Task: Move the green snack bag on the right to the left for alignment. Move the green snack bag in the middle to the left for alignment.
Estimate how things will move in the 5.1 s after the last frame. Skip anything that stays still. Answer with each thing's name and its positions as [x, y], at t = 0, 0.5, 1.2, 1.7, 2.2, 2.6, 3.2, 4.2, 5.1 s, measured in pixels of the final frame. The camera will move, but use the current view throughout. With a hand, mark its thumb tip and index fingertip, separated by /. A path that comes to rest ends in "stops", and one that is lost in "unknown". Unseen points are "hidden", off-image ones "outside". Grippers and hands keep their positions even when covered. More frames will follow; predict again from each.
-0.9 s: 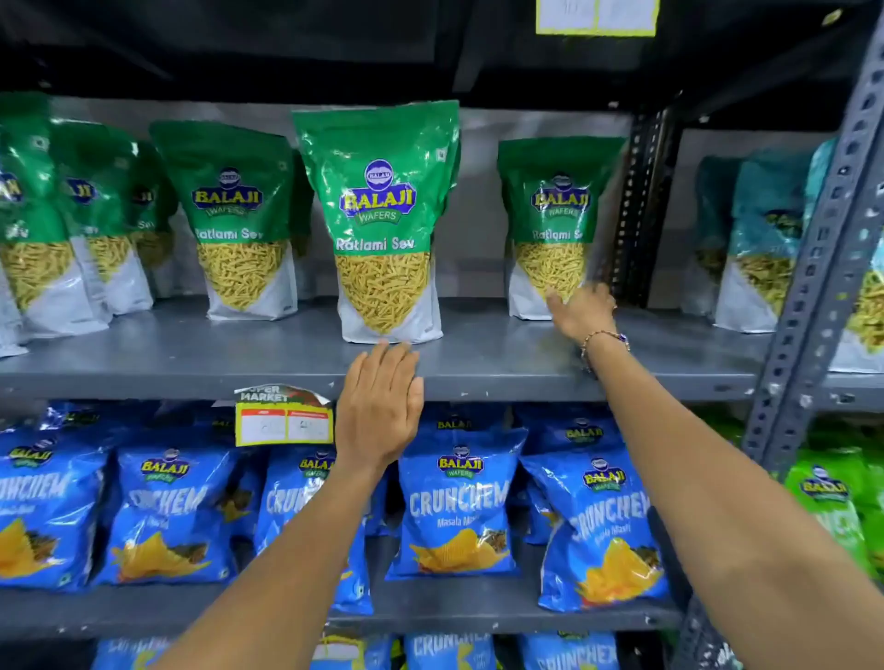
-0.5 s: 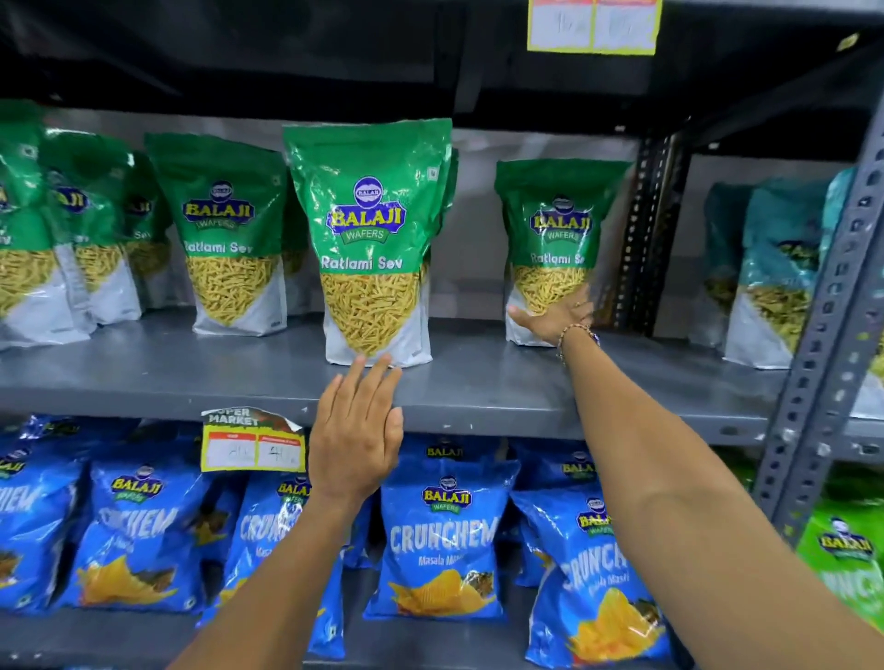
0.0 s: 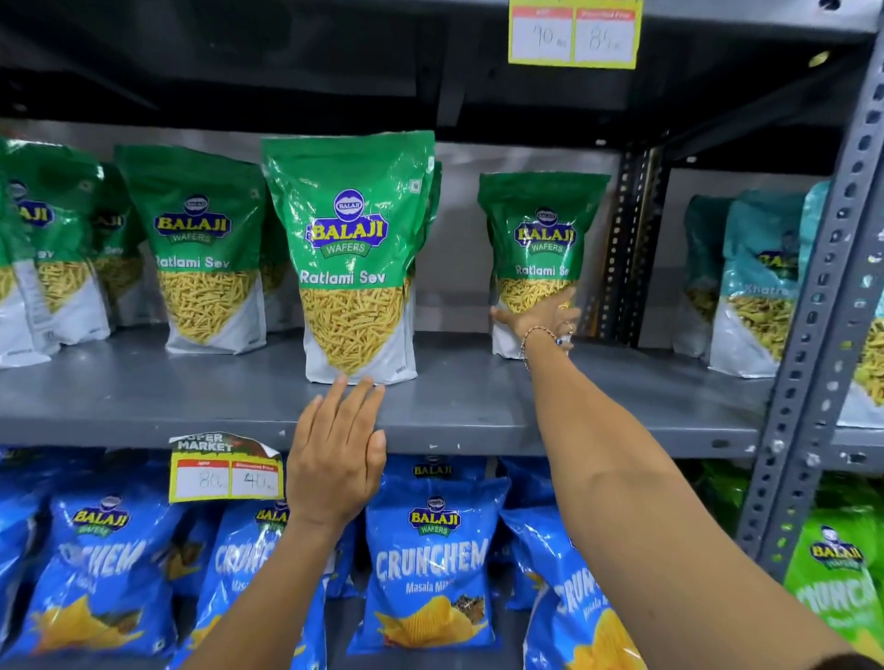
green Balaji Ratlami Sev bag: [540, 264] [542, 265] [564, 266] [575, 265] [576, 265] [579, 267] [594, 275] stops
left hand: [374, 417]/[373, 379] [372, 420]/[372, 383] [374, 421]/[370, 384] [376, 424]/[370, 390] [376, 426]/[372, 395] [278, 397]/[273, 362] [137, 416]/[161, 393] [144, 417]/[163, 390] [140, 428]/[157, 398]
right hand: [492, 310]/[578, 292] [497, 316]/[580, 295] [509, 337]/[605, 308] [517, 344]/[630, 312] [517, 347]/[640, 313] [491, 290]/[616, 270] [294, 328]/[404, 302] [293, 345]/[394, 304] [259, 362]/[384, 311]

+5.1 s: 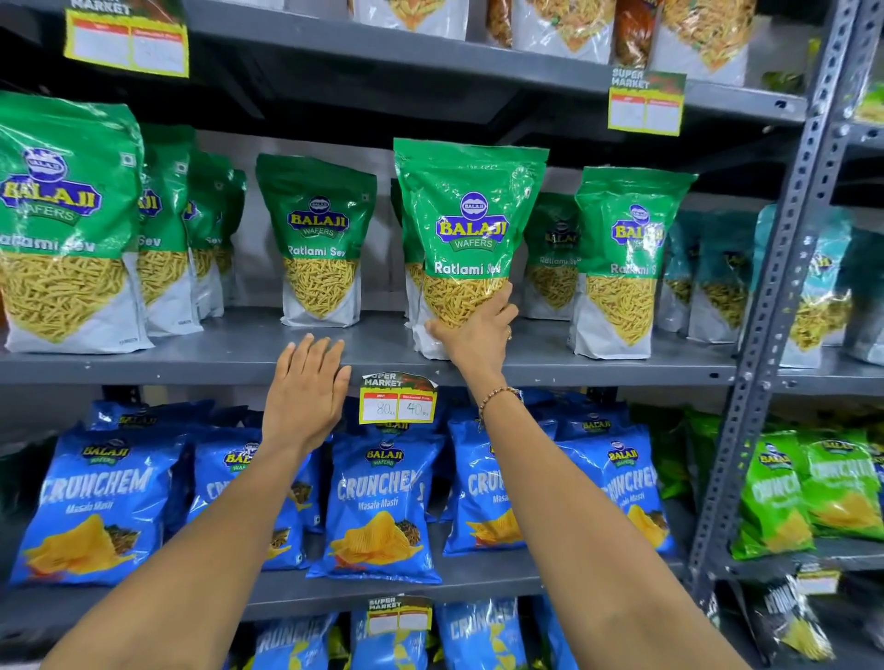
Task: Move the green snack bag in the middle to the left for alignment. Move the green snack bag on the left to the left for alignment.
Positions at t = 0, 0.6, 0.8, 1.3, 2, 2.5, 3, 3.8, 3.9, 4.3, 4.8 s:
green Balaji Ratlami Sev bag: [319, 240] [319, 240] [319, 240] [319, 240] [323, 240] [315, 239] [305, 238] [289, 238] stops
left hand: [343, 369]/[332, 353] [235, 353]/[218, 331] [206, 353]/[197, 340] [203, 359]/[200, 333] [201, 359]/[198, 325] [199, 359]/[195, 326] [198, 361]/[194, 338] [196, 364]/[190, 343] stops
right hand: [427, 322]/[511, 287] [368, 304]/[379, 273] [324, 314]/[337, 287] [293, 279]/[346, 259] [283, 299]/[352, 269] [269, 308]/[346, 273] [251, 316]/[338, 277] [224, 302]/[355, 286] [219, 311]/[344, 290] [228, 315]/[335, 290] [243, 308]/[335, 285]

